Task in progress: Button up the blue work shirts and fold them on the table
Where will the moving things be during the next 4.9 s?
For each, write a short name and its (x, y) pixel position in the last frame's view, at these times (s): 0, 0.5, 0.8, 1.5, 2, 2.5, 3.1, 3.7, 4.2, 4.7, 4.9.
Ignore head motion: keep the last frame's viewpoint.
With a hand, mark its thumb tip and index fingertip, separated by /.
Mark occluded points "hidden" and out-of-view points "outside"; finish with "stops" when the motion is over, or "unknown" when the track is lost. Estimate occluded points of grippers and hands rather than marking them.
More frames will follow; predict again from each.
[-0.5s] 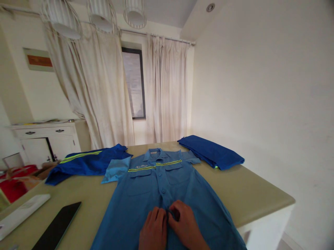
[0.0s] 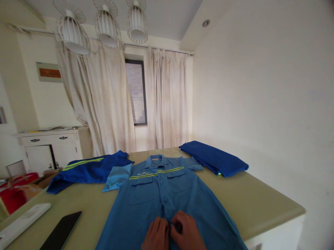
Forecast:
light blue short-sleeved work shirt: (163, 201) (163, 201) (162, 202) (163, 202) (163, 202) (163, 204) (165, 210) (163, 206) (162, 207) (162, 210) (162, 210)
right hand: (175, 227)/(173, 228) (173, 227)/(171, 230) (175, 229)/(170, 229) (174, 233)/(170, 232) (173, 225)/(171, 228) (173, 221)/(170, 224) (170, 234)/(170, 216) (172, 164)/(172, 159) (177, 163)/(177, 162) (178, 163)/(180, 161) (177, 162)/(179, 160)

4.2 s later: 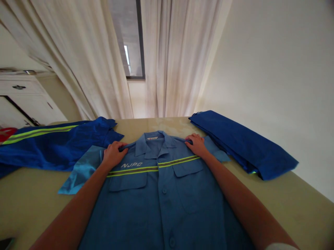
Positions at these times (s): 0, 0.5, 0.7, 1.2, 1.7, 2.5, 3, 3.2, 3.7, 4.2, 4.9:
light blue short-sleeved work shirt: (161, 200) (161, 205) (161, 207) (162, 214) (162, 216) (165, 232) (160, 230) (161, 229) (164, 234) (163, 236) (161, 232)
left hand: (126, 148)/(126, 145) (124, 148)/(126, 143) (124, 148)/(125, 143) (119, 151)/(117, 149) (120, 155)/(116, 151) (112, 170)/(116, 171) (85, 169)/(78, 168) (88, 163)/(82, 164) unknown
right hand: (186, 142)/(185, 141) (187, 142)/(189, 139) (186, 142)/(188, 138) (194, 143)/(196, 143) (193, 144)/(199, 143) (177, 172)/(172, 151) (149, 205)/(142, 176) (149, 204)/(142, 177) (150, 202)/(143, 177) stops

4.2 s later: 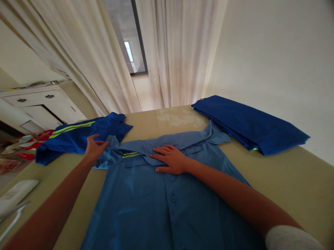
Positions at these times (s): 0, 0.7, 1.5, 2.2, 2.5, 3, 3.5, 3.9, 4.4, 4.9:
right hand: (156, 172)/(150, 156) (156, 172)/(150, 156) (161, 160)/(162, 160) (158, 166)/(152, 160) (158, 167)/(153, 163) (158, 168)/(153, 162) (157, 169)/(153, 162) (181, 140)/(179, 135) (191, 137)/(190, 134) (177, 162)/(174, 144)

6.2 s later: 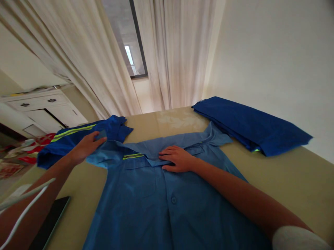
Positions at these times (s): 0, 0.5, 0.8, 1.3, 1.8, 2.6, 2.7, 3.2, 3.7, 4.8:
light blue short-sleeved work shirt: (169, 197) (170, 196) (169, 195) (171, 197) (170, 197) (172, 196) (173, 194) (178, 184) (183, 178) (180, 179)
left hand: (113, 137)/(109, 138) (137, 150)/(137, 141) (144, 171)/(145, 150) (132, 167)/(140, 166) (127, 179)/(128, 159) (146, 155)/(143, 143) (146, 158)/(144, 145) (207, 143)/(204, 139) (201, 133)/(202, 133) (190, 115)/(200, 129)
right hand: (163, 169)/(158, 159) (163, 169)/(159, 159) (163, 169)/(159, 159) (163, 169)/(159, 159) (159, 174)/(155, 158) (162, 168)/(160, 155) (181, 148)/(180, 139) (216, 137)/(218, 131) (220, 136)/(220, 128) (204, 152)/(199, 142)

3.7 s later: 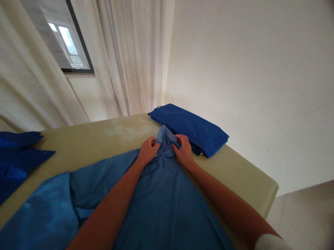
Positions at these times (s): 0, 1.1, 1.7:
light blue short-sleeved work shirt: (136, 208) (130, 215) (121, 222)
left hand: (157, 144)/(158, 144) (143, 126)/(155, 139) (150, 152)/(149, 154)
right hand: (174, 145)/(174, 137) (159, 167)/(153, 158) (158, 176)/(153, 167)

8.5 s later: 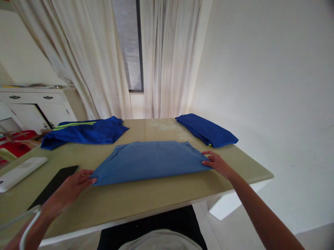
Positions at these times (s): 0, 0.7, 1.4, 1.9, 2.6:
light blue short-sleeved work shirt: (152, 162) (154, 183) (198, 175) (208, 130) (208, 130)
left hand: (97, 180)/(95, 176) (142, 159)/(141, 152) (184, 151)/(184, 153) (183, 145)/(184, 145) (126, 137)/(123, 135)
right hand: (202, 162)/(201, 155) (172, 160)/(168, 149) (227, 150)/(224, 145) (174, 130)/(171, 127) (167, 139)/(166, 136)

